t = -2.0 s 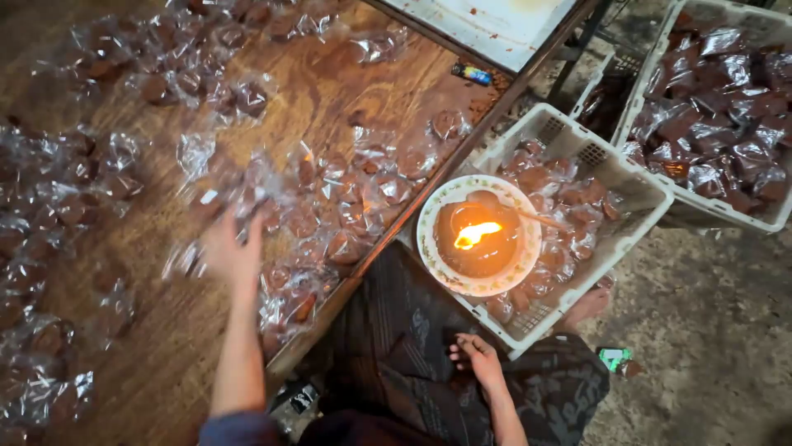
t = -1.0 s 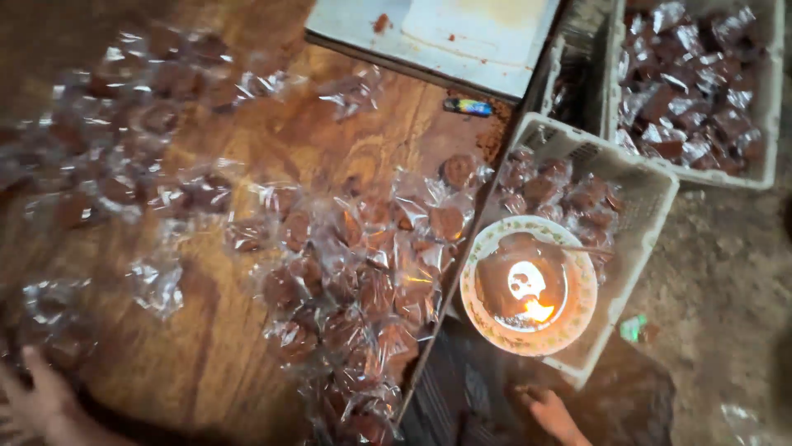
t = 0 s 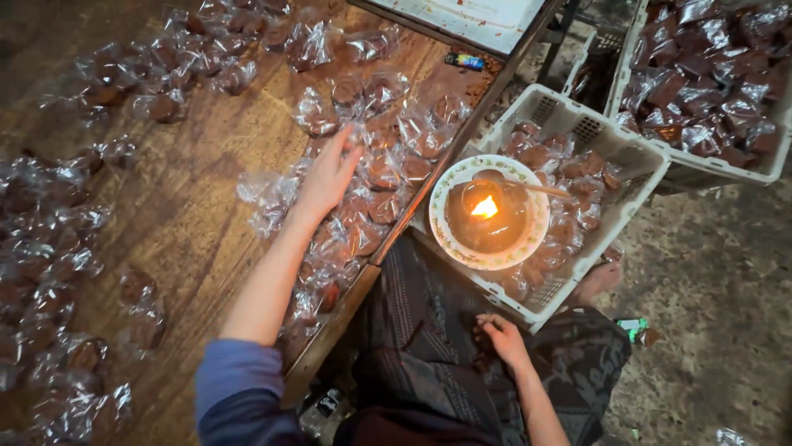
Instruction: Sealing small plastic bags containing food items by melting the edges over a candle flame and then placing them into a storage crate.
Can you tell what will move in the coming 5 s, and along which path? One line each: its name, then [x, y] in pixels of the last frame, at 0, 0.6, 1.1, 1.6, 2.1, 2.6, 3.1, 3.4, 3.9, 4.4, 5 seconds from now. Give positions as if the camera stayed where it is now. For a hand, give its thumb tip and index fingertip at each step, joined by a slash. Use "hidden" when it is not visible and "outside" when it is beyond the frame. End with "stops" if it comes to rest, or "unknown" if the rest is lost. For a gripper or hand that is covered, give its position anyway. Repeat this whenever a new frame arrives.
round brown cake in clear bag: hidden [473, 307] [479, 307] [483, 309] [487, 274] [533, 290] hidden hidden hidden hidden hidden
round brown cake in clear bag: [416, 167] [416, 167] [416, 167] [416, 167] [416, 167] [416, 167] [416, 167] [443, 273] [469, 293] [478, 281] [491, 291]
left hand: [357, 152]/[349, 130] [469, 277]/[481, 280] [472, 273]/[479, 280] [478, 275]/[483, 287] [502, 284]/[489, 263] [532, 305]/[534, 275] [410, 174]/[401, 185] [436, 232]/[422, 230] [448, 256]/[455, 274] [483, 265]/[476, 257] [491, 285]/[499, 295]
right hand: [487, 326]/[476, 320] [494, 296]/[493, 263] [480, 293]/[482, 298] [477, 295]/[477, 290] [491, 253]/[498, 268] [533, 269]/[547, 266] [544, 284]/[542, 273] [504, 286]/[498, 255] [488, 274]/[503, 266] [479, 253]/[479, 257] [489, 259]/[514, 272]

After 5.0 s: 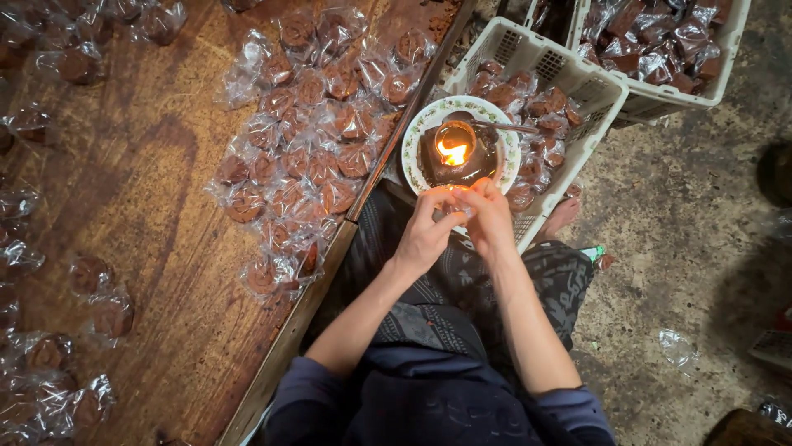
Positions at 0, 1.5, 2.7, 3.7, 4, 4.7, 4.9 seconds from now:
round brown cake in clear bag: hidden hidden hidden hidden [303, 123] [302, 104] [310, 93]
left hand: [458, 210]/[466, 218] [471, 222]/[468, 212] [466, 207]/[459, 202] [323, 140]/[285, 116] [325, 142]/[294, 110] [324, 102]/[302, 99] [319, 89]/[300, 88]
right hand: [455, 188]/[479, 198] [477, 189]/[479, 187] [460, 178]/[464, 189] [547, 194]/[547, 184] [518, 226]/[514, 223] [557, 136]/[571, 129] [510, 138]/[526, 127]

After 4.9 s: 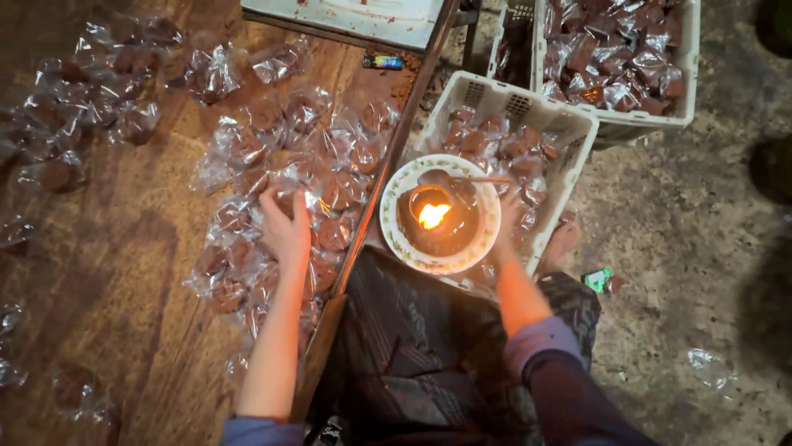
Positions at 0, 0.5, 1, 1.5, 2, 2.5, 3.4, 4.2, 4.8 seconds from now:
round brown cake in clear bag: [290, 196] [276, 211] [422, 331] [447, 330] [449, 299] [448, 310] hidden hidden hidden
round brown cake in clear bag: [334, 233] [334, 233] [334, 233] [334, 233] [334, 233] [334, 233] [342, 243] [444, 345] [461, 379]
left hand: [298, 192]/[279, 191] [251, 205]/[257, 203] [407, 316]/[419, 308] [423, 305]/[435, 324] [456, 301]/[446, 287] [429, 307]/[446, 310] [345, 260]/[337, 236] [461, 339]/[453, 326] [478, 359]/[478, 364]
right hand: [496, 195]/[509, 183] [460, 298]/[469, 275] [467, 327]/[464, 324] [454, 311]/[466, 309] [443, 272]/[451, 289] [448, 293]/[466, 301] [492, 302]/[485, 293] [442, 330]/[458, 334] [491, 310]/[479, 294]

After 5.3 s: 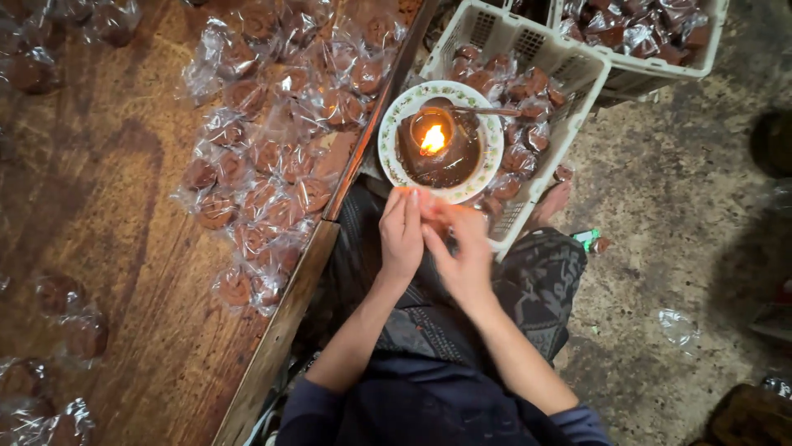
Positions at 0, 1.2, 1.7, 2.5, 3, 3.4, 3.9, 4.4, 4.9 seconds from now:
round brown cake in clear bag: [431, 225] [449, 223] hidden hidden hidden hidden hidden hidden hidden
round brown cake in clear bag: [269, 156] [269, 156] [270, 160] [273, 167] [447, 225] [449, 241] [455, 294] [456, 290] [449, 298]
left hand: [417, 192]/[426, 218] [445, 224]/[449, 221] [301, 145]/[270, 144] [260, 156]/[243, 153] [448, 218]/[446, 231] [463, 246]/[451, 225] [477, 289]/[474, 271] [467, 292]/[463, 279] [461, 273]/[456, 280]
right hand: [422, 230]/[435, 208] [454, 204]/[459, 195] [529, 195]/[523, 195] [458, 234]/[455, 232] [457, 231]/[462, 203] [466, 221]/[461, 226] [437, 257]/[446, 259] [443, 267]/[443, 262] [450, 274]/[448, 266]

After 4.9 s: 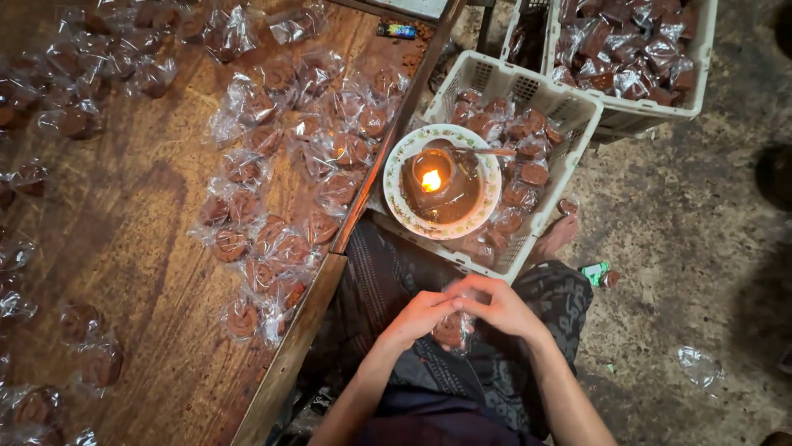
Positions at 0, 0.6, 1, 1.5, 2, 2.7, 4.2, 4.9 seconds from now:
round brown cake in clear bag: [452, 328] [441, 290] [447, 278] [444, 231] [452, 244] hidden hidden hidden
round brown cake in clear bag: [322, 227] [322, 227] [322, 227] [322, 227] [322, 227] [320, 225] [436, 271] [444, 233]
left hand: [464, 303]/[460, 310] [424, 259]/[432, 284] [442, 242]/[439, 242] [452, 233]/[439, 215] [436, 246]/[454, 243] [334, 239]/[314, 222] [419, 242]/[431, 255] [457, 242]/[447, 225]
right hand: [452, 304]/[450, 297] [458, 275]/[468, 265] [442, 261]/[446, 269] [445, 201]/[448, 213] [453, 222]/[466, 223] [508, 253]/[500, 237] [455, 242]/[465, 241] [442, 211]/[448, 226]

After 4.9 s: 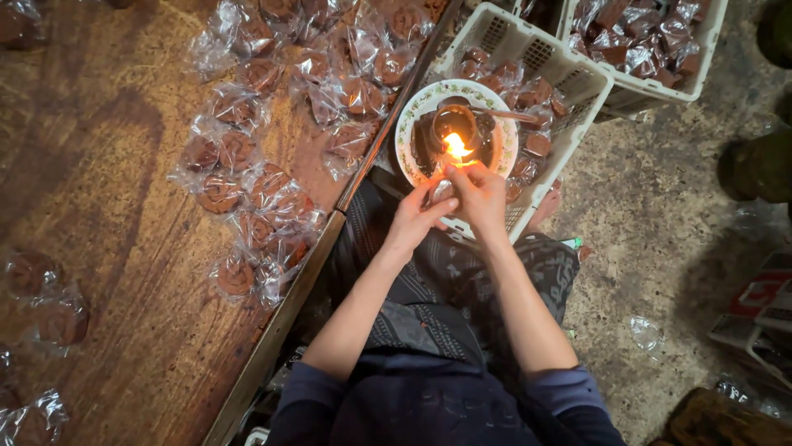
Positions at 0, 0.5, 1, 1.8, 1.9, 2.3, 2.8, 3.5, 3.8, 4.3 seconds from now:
round brown cake in clear bag: [444, 192] [438, 195] [460, 213] [441, 206] [438, 215] [451, 188] [447, 189] [489, 206] hidden hidden
round brown cake in clear bag: [349, 141] [349, 141] [349, 141] [349, 141] [349, 141] [349, 141] [349, 141] [349, 141] [335, 123] [367, 180]
left hand: [458, 203]/[444, 184] [431, 192]/[442, 200] [439, 201]/[446, 215] [438, 193]/[434, 179] [445, 192]/[442, 184] [446, 191]/[435, 170] [445, 196]/[438, 185] [433, 192]/[447, 178] [353, 142]/[338, 138] [355, 164]/[366, 155]
right hand: [446, 168]/[449, 185] [443, 182]/[452, 181] [493, 184]/[453, 194] [446, 205]/[448, 189] [435, 214]/[437, 202] [456, 169]/[454, 172] [448, 178]/[454, 183] [501, 188]/[509, 190] [546, 198]/[542, 196] [455, 235]/[448, 233]

